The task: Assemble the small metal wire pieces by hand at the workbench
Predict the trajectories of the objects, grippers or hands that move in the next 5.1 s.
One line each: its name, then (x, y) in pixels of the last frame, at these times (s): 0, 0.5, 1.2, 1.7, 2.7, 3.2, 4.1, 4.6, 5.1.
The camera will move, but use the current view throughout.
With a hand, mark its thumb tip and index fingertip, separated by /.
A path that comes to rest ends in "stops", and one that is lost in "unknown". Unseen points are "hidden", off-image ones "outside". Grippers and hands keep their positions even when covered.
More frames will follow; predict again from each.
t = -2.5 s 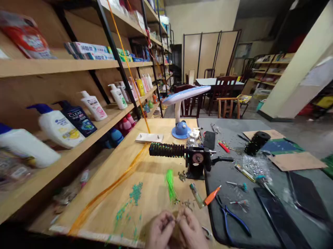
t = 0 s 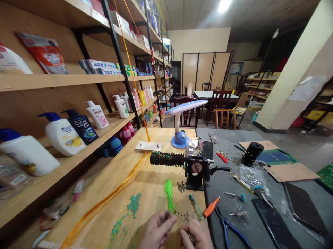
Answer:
small metal wire piece: hidden hidden hidden hidden hidden hidden (178, 236) (171, 248) hidden
left hand: (176, 216)/(172, 223) (178, 212)/(175, 220) (180, 214)/(177, 220) (178, 211)/(176, 216) (178, 191)/(182, 192) (177, 192)/(182, 195) (175, 228)/(175, 234) (171, 238)/(171, 242) outside

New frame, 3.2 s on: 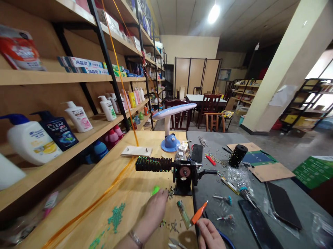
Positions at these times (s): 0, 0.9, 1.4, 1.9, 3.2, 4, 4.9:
small metal wire piece: hidden (163, 248) outside hidden outside outside outside
left hand: (164, 199)/(169, 202) (160, 240)/(161, 246) outside outside outside outside outside
right hand: (200, 220)/(195, 227) (170, 248)/outside (184, 246)/(168, 238) outside/(165, 231) outside outside outside

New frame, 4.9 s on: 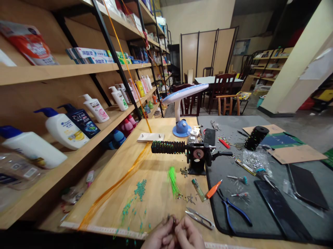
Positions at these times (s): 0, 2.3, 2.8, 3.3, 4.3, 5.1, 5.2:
right hand: (176, 223)/(176, 234) (188, 185)/(182, 181) unknown

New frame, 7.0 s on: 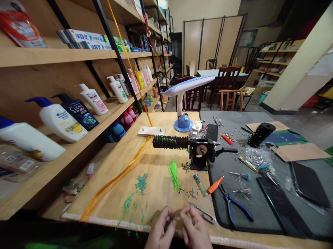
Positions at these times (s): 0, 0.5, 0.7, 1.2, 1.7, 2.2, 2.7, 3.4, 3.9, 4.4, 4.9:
small metal wire piece: (176, 219) (179, 218) (171, 208) (167, 201) (171, 208) (172, 215) (172, 214) (172, 215) (172, 215) (174, 219) (173, 220)
left hand: (177, 217)/(174, 224) (178, 216)/(178, 221) (173, 210)/(172, 219) (169, 202)/(166, 212) (173, 209)/(168, 216) (175, 215)/(169, 224) (174, 219)/(166, 223) (175, 217)/(167, 223) (175, 217)/(168, 226) (175, 219)/(174, 229) (178, 222)/(177, 230)
right hand: (182, 211)/(181, 217) (181, 213)/(180, 219) (175, 219)/(179, 228) (180, 228)/(183, 231) (180, 218)/(182, 226) (181, 217)/(181, 225) (182, 221)/(183, 231) (180, 223)/(181, 233) (180, 221)/(180, 231) (177, 220)/(175, 219) (176, 219)/(173, 221)

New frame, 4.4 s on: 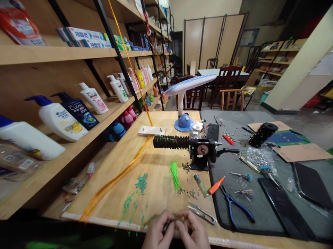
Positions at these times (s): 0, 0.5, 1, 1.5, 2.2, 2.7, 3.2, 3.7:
small metal wire piece: (174, 220) (174, 221) (176, 218) (175, 220) (178, 220) (173, 207) (159, 193) (181, 207)
left hand: (176, 220)/(174, 230) (178, 223)/(178, 231) (178, 219)/(173, 227) (178, 220)/(173, 226) (178, 220)/(177, 225) (172, 205)/(173, 207) (158, 190)/(160, 190) (179, 205)/(180, 200)
right hand: (178, 220)/(175, 220) (176, 220)/(173, 221) (182, 212)/(181, 219) (183, 212)/(182, 221) (180, 213)/(180, 221) (177, 223)/(179, 232) (185, 214)/(190, 223) (186, 210)/(186, 216)

